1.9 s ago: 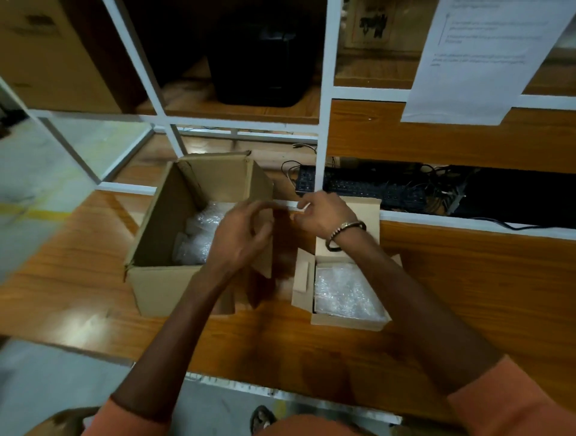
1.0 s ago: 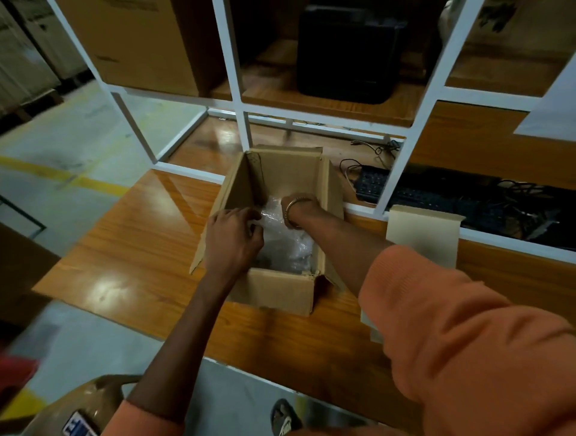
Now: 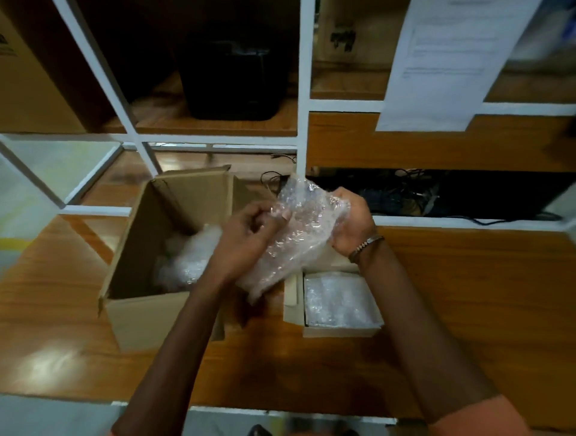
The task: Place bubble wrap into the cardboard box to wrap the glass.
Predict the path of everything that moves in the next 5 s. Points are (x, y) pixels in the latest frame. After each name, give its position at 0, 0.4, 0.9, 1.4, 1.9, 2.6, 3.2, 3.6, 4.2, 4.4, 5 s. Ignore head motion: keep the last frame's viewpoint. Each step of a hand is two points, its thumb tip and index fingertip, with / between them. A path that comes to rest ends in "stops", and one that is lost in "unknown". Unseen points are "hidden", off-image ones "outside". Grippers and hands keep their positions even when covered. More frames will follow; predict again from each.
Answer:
bubble wrap sheet: (293, 234) (350, 273) (342, 290) (337, 293) (338, 285) (342, 296) (336, 299) stops
left hand: (287, 214)/(284, 211) (336, 255)/(334, 247) (328, 265)/(330, 261) (300, 265)/(315, 264) (326, 276)/(314, 260) (331, 295)/(329, 274) (328, 287)/(323, 286) (327, 288)/(321, 277) (331, 293)/(327, 280) (336, 296)/(327, 278) (324, 322)/(329, 277)
right hand: (317, 196)/(313, 198) (389, 219)/(354, 237) (354, 272)/(357, 265) (353, 286)/(345, 281) (370, 241)/(358, 243) (344, 281)/(350, 261) (338, 293)/(342, 270) (341, 287)/(341, 278) (338, 285)/(334, 274) (341, 285)/(334, 272) (355, 319)/(334, 274)

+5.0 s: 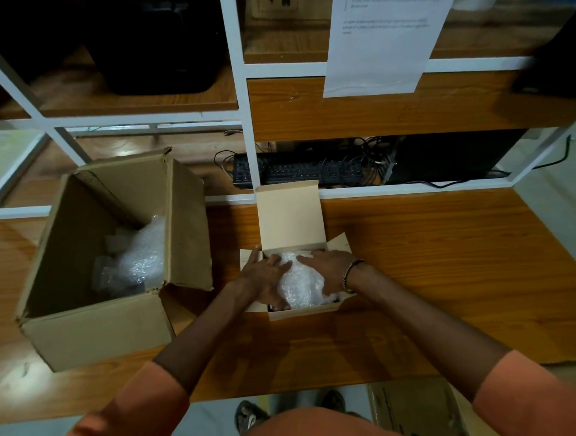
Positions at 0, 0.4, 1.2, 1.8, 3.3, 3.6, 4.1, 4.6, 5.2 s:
bubble wrap sheet: (139, 259) (139, 259) (139, 259) (139, 259) (139, 259) (139, 259) (139, 259) (150, 260) (121, 208)
left hand: (289, 303)/(292, 257) (285, 304)/(291, 256) (292, 268)/(293, 257) (287, 282)/(291, 266) (290, 285)/(282, 259) (268, 270)/(271, 240) (119, 247)/(117, 231) (44, 270)/(40, 235) (85, 188)/(110, 179)
right hand: (319, 296)/(296, 254) (329, 297)/(297, 250) (307, 270)/(302, 240) (317, 287)/(307, 253) (296, 277)/(296, 254) (304, 245)/(299, 228) (140, 207)/(141, 200) (111, 291)/(114, 267) (119, 177)/(109, 173)

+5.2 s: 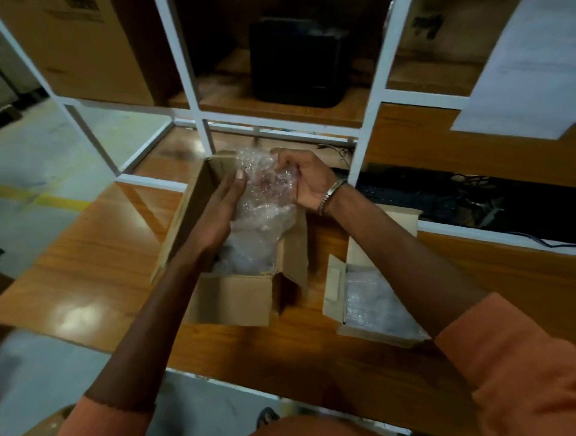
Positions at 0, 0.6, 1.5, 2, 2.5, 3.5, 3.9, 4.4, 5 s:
bubble wrap sheet: (264, 198) (399, 277) (390, 301) (392, 265) (425, 259) (387, 300) (380, 298) (375, 298) (378, 302)
left hand: (248, 175)/(258, 171) (383, 265)/(383, 268) (380, 260)/(383, 258) (405, 252)/(353, 198) (402, 267)/(399, 274) (372, 271)/(356, 255) (381, 282)/(374, 259) (381, 304)/(367, 279) (349, 306)/(352, 290)
right hand: (269, 171)/(261, 167) (439, 215)/(418, 220) (414, 287)/(422, 243) (417, 255)/(418, 258) (465, 235)/(442, 231) (416, 277)/(419, 281) (385, 290)/(388, 269) (389, 295)/(390, 277) (409, 317)/(404, 295)

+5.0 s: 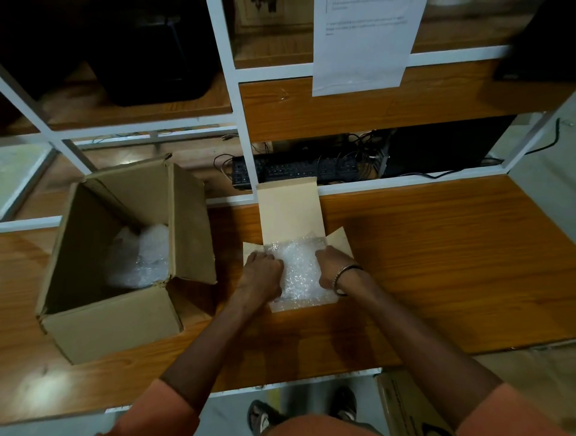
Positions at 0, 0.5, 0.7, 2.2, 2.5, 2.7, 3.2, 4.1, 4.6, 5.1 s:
left hand: (272, 284)/(273, 268) (277, 288)/(282, 253) (282, 293)/(285, 253) (288, 289)/(286, 252) (296, 298)/(293, 248) (298, 295)/(294, 247) (297, 293)/(294, 249) (278, 288)/(277, 253) (284, 293)/(276, 251) (277, 298)/(279, 256)
right hand: (326, 276)/(320, 258) (317, 285)/(311, 242) (329, 280)/(312, 241) (332, 285)/(322, 255) (322, 290)/(301, 241) (321, 291)/(302, 243) (314, 286)/(302, 250) (338, 283)/(304, 239) (339, 286)/(302, 239) (335, 293)/(307, 241)

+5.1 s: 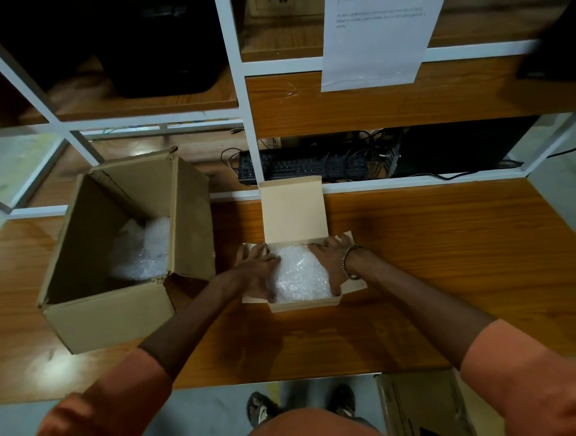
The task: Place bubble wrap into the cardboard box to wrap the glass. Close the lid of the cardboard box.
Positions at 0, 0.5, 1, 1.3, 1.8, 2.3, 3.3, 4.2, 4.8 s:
left hand: (277, 297)/(281, 254) (285, 298)/(279, 251) (287, 291)/(284, 246) (274, 272)/(248, 250) (291, 280)/(267, 245) (304, 283)/(287, 266) (288, 301)/(289, 275) (287, 301)/(298, 273) (287, 300)/(296, 276)
right hand: (336, 295)/(310, 241) (336, 296)/(310, 243) (332, 294)/(308, 244) (327, 262)/(336, 226) (316, 259)/(317, 265) (309, 270)/(314, 261) (307, 291)/(314, 256) (309, 281)/(314, 258) (314, 278)/(315, 259)

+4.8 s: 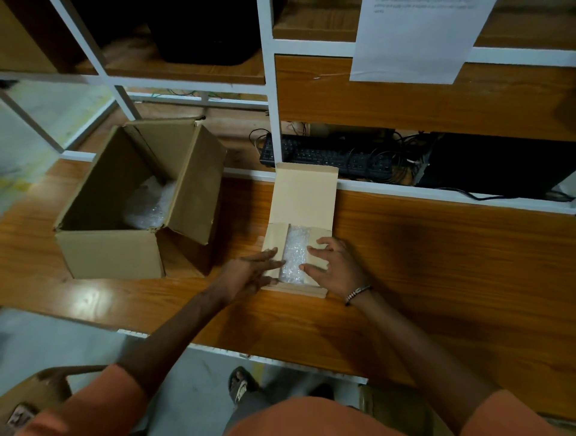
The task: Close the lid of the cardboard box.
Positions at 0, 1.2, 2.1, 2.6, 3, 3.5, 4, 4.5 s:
left hand: (271, 280)/(285, 260) (314, 260)/(280, 235) (248, 217)/(266, 233) (262, 227)/(271, 232) (267, 253)/(274, 243) (311, 269)/(301, 235) (307, 281)/(305, 253) (265, 291)/(270, 278)
right hand: (302, 265)/(309, 248) (320, 194)/(349, 174) (333, 214)/(325, 217) (329, 227)/(320, 223) (313, 240)/(317, 231) (307, 193)/(309, 212) (298, 225)/(306, 235) (298, 262)/(298, 239)

